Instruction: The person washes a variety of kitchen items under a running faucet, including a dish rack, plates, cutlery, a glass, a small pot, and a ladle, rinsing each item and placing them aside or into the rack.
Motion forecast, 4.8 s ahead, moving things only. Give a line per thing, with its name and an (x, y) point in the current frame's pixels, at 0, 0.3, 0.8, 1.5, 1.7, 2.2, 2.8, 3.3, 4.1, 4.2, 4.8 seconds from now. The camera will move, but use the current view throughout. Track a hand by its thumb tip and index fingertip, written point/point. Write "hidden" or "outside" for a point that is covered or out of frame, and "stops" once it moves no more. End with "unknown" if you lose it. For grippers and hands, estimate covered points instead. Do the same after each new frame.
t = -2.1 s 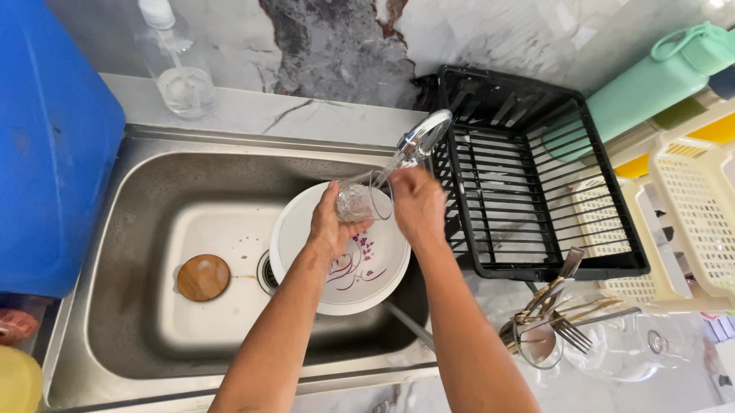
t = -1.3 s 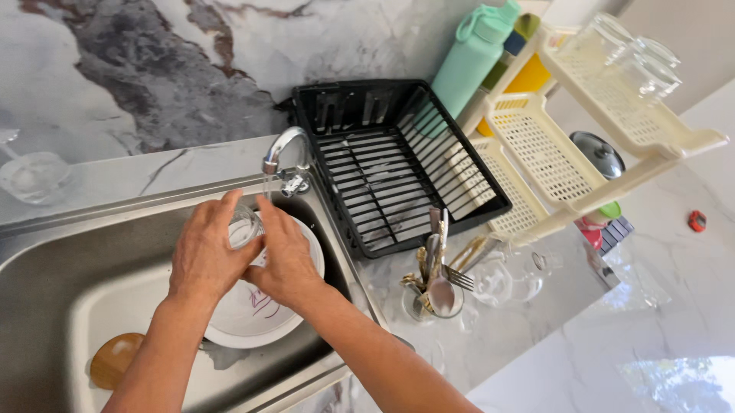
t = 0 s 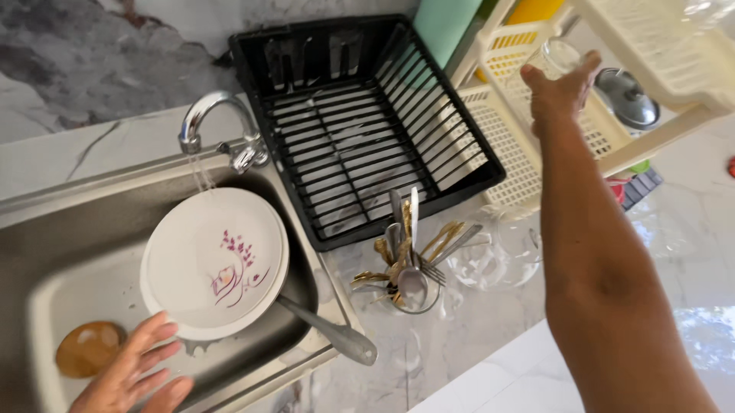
black dish rack: (358, 132) (358, 132) (357, 127) (325, 71) (288, 87) outside (63, 292) (16, 302) (92, 262) (93, 261) (172, 260)
left hand: (176, 376)/(164, 316) (233, 339)/(226, 283) (320, 167)/(287, 171) (275, 124)/(245, 54) (195, 154)/(168, 45) outside outside outside (13, 375)/outside (16, 371)/outside (79, 358)/(68, 328)
right hand: (525, 74)/(602, 55) (550, 206)/(545, 184) (470, 146)/(480, 133) (458, 153)/(456, 143) (474, 138)/(467, 130) (237, 290)/(226, 292) (301, 123)/(319, 103) (276, 190)/(264, 184) (147, 286)/(105, 247) (182, 242)/(145, 219) (286, 218)/(284, 168)

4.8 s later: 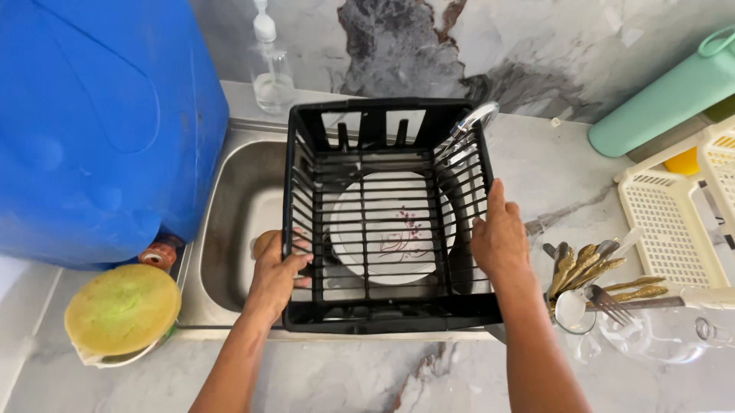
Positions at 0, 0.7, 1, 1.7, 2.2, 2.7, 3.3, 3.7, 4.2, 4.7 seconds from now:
black dish rack: (385, 218) (376, 215) (350, 214) (346, 219) stops
left hand: (308, 257)/(302, 233) (301, 262)/(300, 227) (266, 264)/(261, 223) stops
right hand: (475, 223)/(491, 184) (432, 144)/(427, 141) (457, 167)/(450, 164) (452, 152)/(456, 154) (444, 142)/(446, 159) (434, 136)/(438, 151) (432, 136)/(431, 151) (431, 136)/(439, 148) (443, 139)/(438, 153) (443, 139)/(439, 151)

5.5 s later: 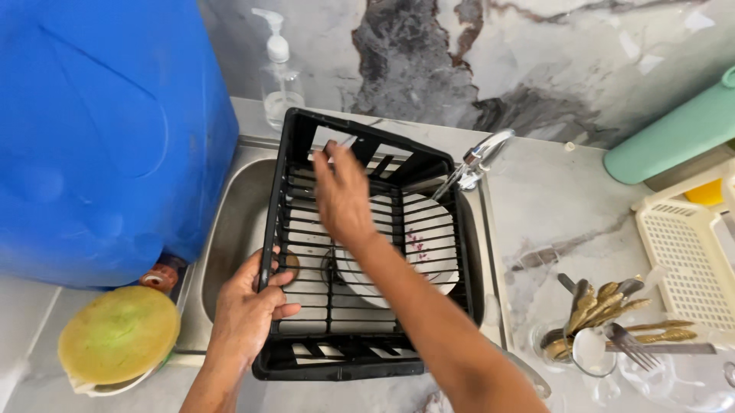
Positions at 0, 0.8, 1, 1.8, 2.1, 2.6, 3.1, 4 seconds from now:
black dish rack: (365, 247) (378, 275) (386, 300) (392, 264) (423, 287) (385, 261) (380, 246) (349, 240)
left hand: (277, 291)/(279, 247) (276, 270)/(287, 247) (292, 259)/(300, 259) (304, 224)/(308, 216) (327, 232)/(328, 231) (287, 261)/(289, 231) (289, 270)/(284, 237) (257, 269)/(253, 226)
right hand: (326, 186)/(315, 150) (488, 294)/(497, 240) (519, 310)/(510, 272) (508, 329)/(514, 289) (537, 343)/(543, 303) (493, 306)/(498, 265) (442, 173)/(431, 172) (371, 207)/(357, 195)

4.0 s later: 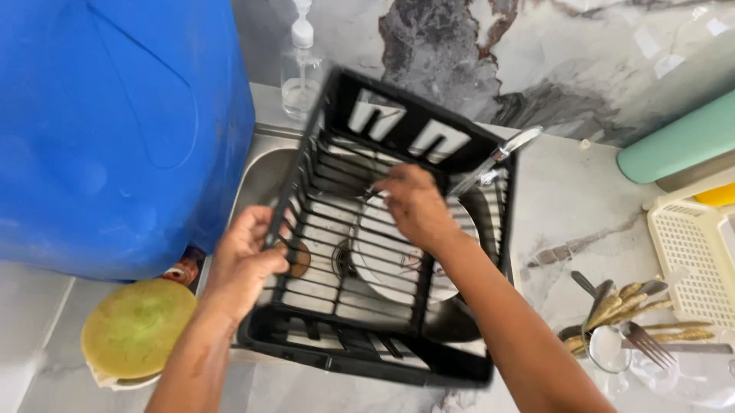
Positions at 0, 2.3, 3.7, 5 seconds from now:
black dish rack: (377, 235) (348, 198) (374, 205) (397, 200)
left hand: (285, 264)/(280, 219) (285, 230)/(249, 204) (286, 195)/(277, 188) (304, 193)/(293, 185)
right hand: (393, 200)/(380, 188) (455, 190)/(474, 173) (500, 174)/(495, 169) (490, 165)/(472, 159)

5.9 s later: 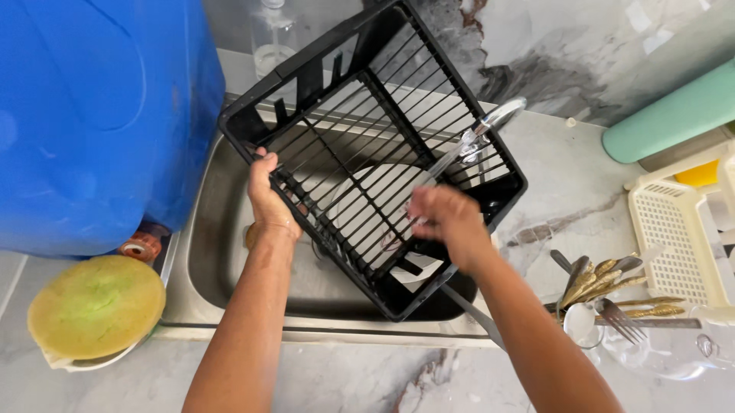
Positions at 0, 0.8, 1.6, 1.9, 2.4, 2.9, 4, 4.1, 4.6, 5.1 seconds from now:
black dish rack: (370, 166) (353, 137) (350, 149) (355, 151) (353, 150) (350, 175) (377, 259) (366, 254) (320, 205) (608, 154)
left hand: (276, 156)/(262, 147) (278, 126)/(237, 97) (269, 129)/(227, 99) (284, 133)/(240, 102) (286, 135)/(244, 93) (291, 127)/(233, 84) (309, 148)/(313, 182) (281, 130)/(299, 185) outside/(338, 27) (418, 209)/(420, 211)
right hand: (430, 200)/(418, 200) (377, 256)/(373, 248) (438, 158)/(425, 155) (412, 155)/(402, 150) (385, 162)/(377, 157) (427, 196)/(455, 173) (540, 288)/(536, 241) (514, 295)/(514, 234) (536, 307)/(518, 234) outside

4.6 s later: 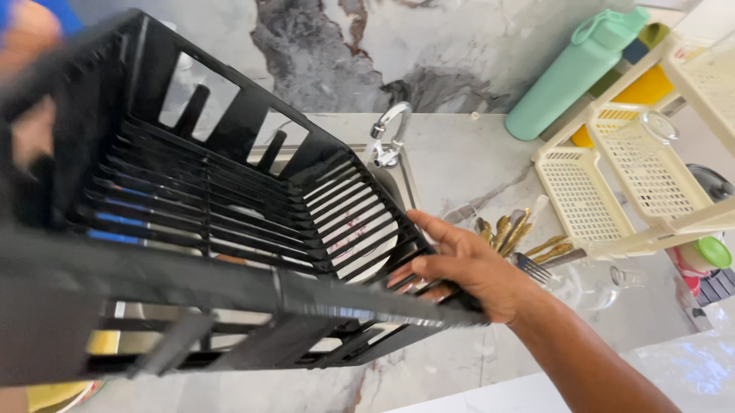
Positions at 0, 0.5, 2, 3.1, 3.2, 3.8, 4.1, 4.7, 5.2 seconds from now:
black dish rack: (230, 224) (436, 134) (490, 154) stops
bunch of gold and silver cutlery: (517, 243) (517, 243) (546, 258) (501, 234) (430, 223) (356, 200) (352, 198) (345, 205) (337, 208)
clear glass cutlery cup: (493, 287) (493, 287) (484, 305) (454, 286) (398, 271) (338, 250) (330, 243) (283, 240) (288, 232)
left hand: (112, 49)/(201, 80) (339, 215)/(341, 217) (483, 325)/(496, 287) (455, 311)/(459, 258) (393, 300)/(402, 255) (354, 253)/(352, 219) (350, 246)/(338, 216) (310, 247)/(291, 217) (316, 220)/(305, 210)
right hand: (416, 265)/(408, 214) (605, 176)/(577, 158) (573, 184)/(569, 155) (461, 268)/(465, 214) (395, 236)/(404, 203) (337, 193)/(372, 208) (350, 205)/(369, 213) (361, 209)/(379, 209) (365, 215)/(396, 213)

